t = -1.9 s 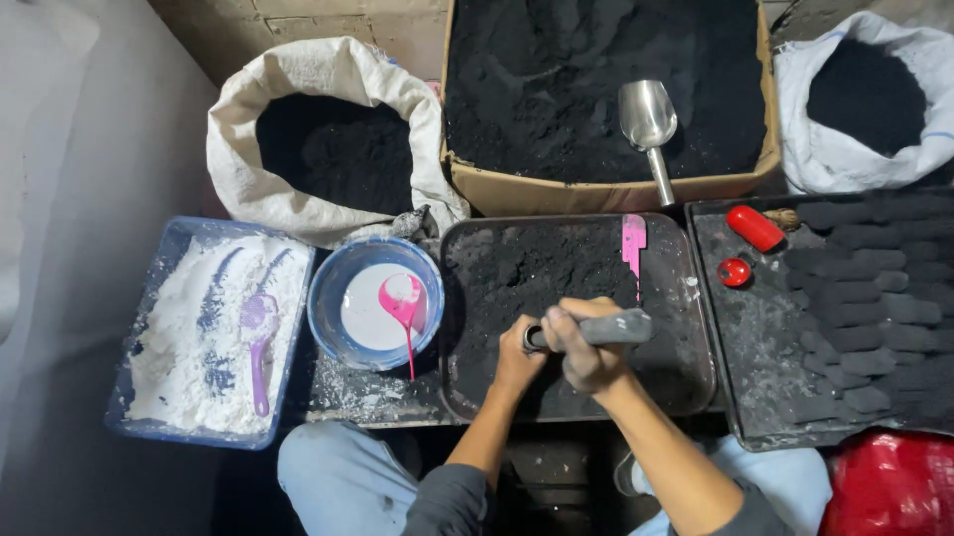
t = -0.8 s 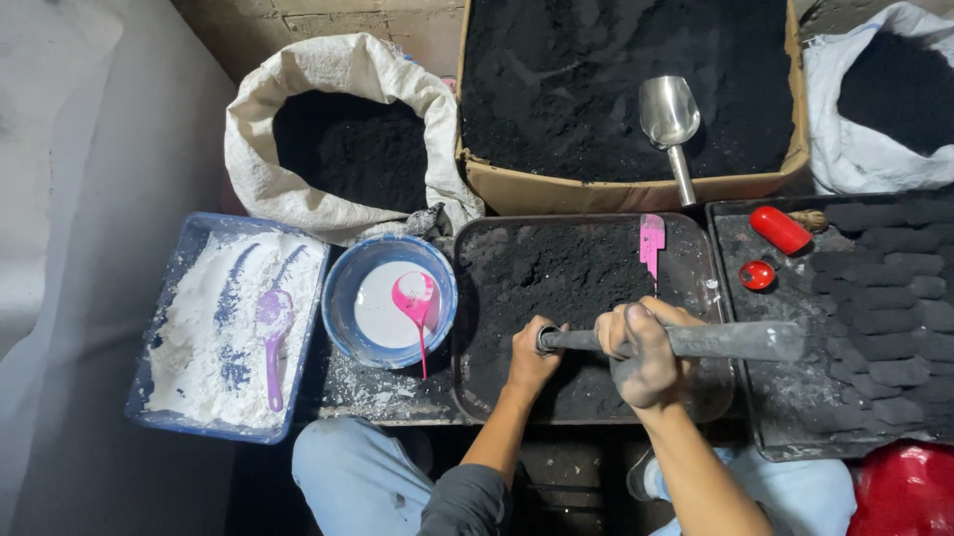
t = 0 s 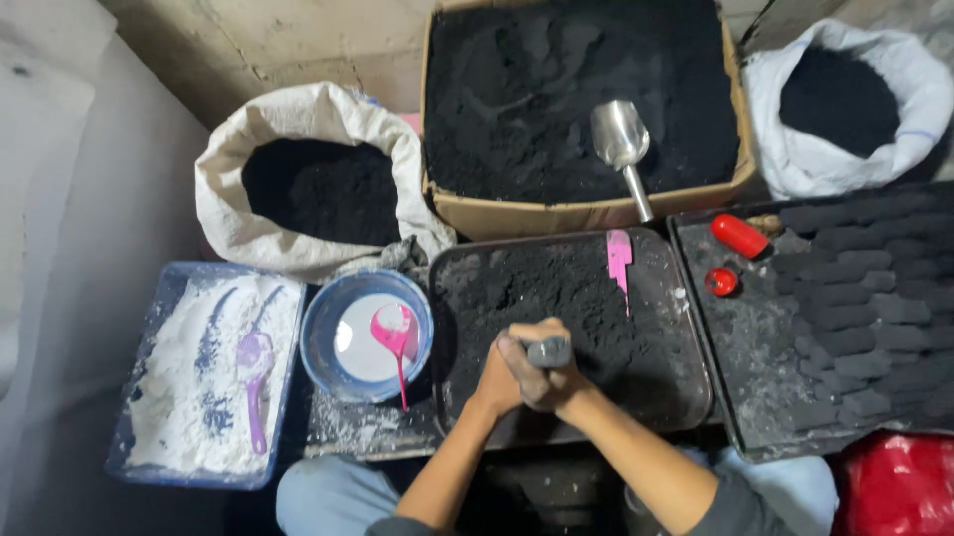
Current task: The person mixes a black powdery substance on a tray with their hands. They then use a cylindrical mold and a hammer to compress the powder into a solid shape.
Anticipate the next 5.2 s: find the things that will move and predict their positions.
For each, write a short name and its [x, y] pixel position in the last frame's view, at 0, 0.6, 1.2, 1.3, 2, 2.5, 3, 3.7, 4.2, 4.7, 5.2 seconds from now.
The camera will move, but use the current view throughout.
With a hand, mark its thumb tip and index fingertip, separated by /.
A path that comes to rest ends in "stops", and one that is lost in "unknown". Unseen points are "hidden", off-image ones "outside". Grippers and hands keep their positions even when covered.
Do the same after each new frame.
long dark metal tamping rod: [538, 353] [552, 344] [562, 373] [569, 372] [543, 346] [528, 340] [536, 339] [556, 346] [531, 325] [533, 325] [552, 354]
left hand: [537, 355]/[527, 341] [545, 348]/[540, 351] [542, 358]/[537, 346] [548, 363]/[534, 352] [547, 363]/[529, 357] [549, 354]/[533, 352] [553, 347]/[538, 350] [540, 363]/[529, 355] [543, 359]/[531, 351] [544, 361]/[531, 346] [548, 353]/[542, 357]
right hand: [503, 336]/[523, 371] [514, 323]/[527, 359] [521, 346]/[541, 385] [530, 352]/[544, 390] [508, 333]/[533, 363] [491, 329]/[517, 366] [499, 325]/[525, 362] [517, 325]/[535, 372] [487, 306]/[516, 354] [496, 311]/[512, 354] [513, 341]/[539, 370]

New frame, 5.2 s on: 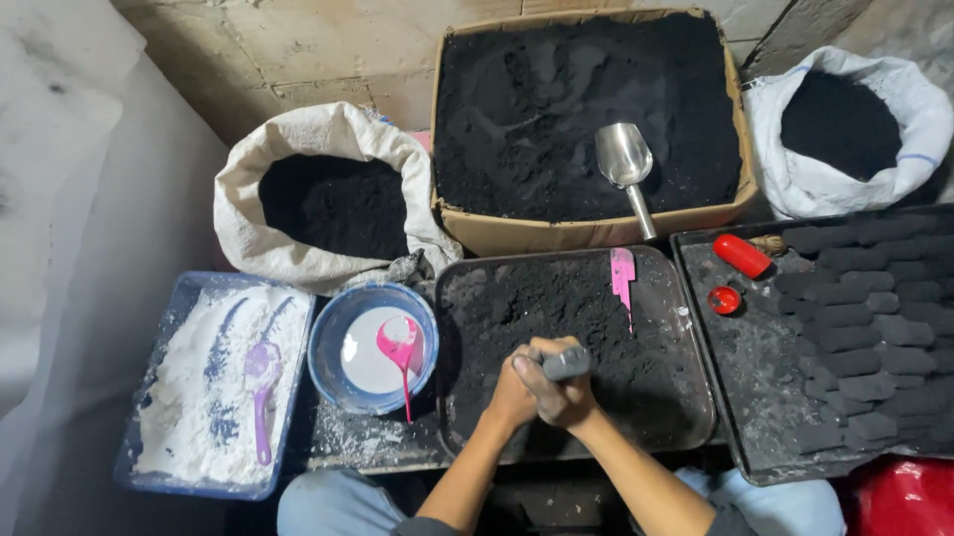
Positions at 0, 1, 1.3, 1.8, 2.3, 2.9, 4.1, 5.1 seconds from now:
long dark metal tamping rod: [553, 366] [548, 360] [556, 355] [573, 411] [578, 351] [618, 440] [623, 518] [592, 501]
steel cylindrical mold: hidden hidden hidden hidden [528, 372] [537, 389] [554, 369] [547, 357]
left hand: [550, 366]/[544, 372] [539, 365]/[531, 369] [548, 364]/[532, 355] [548, 379]/[541, 359] [547, 373]/[538, 362] [558, 399]/[536, 370] [567, 368]/[547, 350] [563, 362]/[536, 339]
right hand: [514, 354]/[541, 383] [516, 353]/[532, 366] [530, 347]/[549, 374] [519, 386]/[536, 417] [539, 341]/[562, 372] [662, 430]/[602, 430] outside/[620, 503] [591, 511]/[581, 490]

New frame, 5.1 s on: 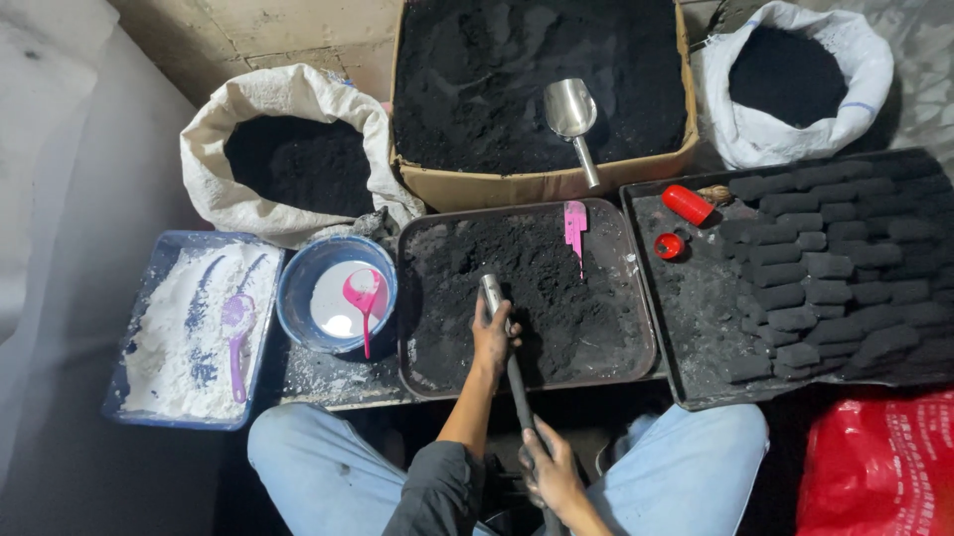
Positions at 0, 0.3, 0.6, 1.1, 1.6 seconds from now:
left hand: [507, 302]/[487, 285] [508, 306]/[489, 288] [509, 307]/[487, 289] [510, 308]/[487, 290] [519, 322]/[509, 311]

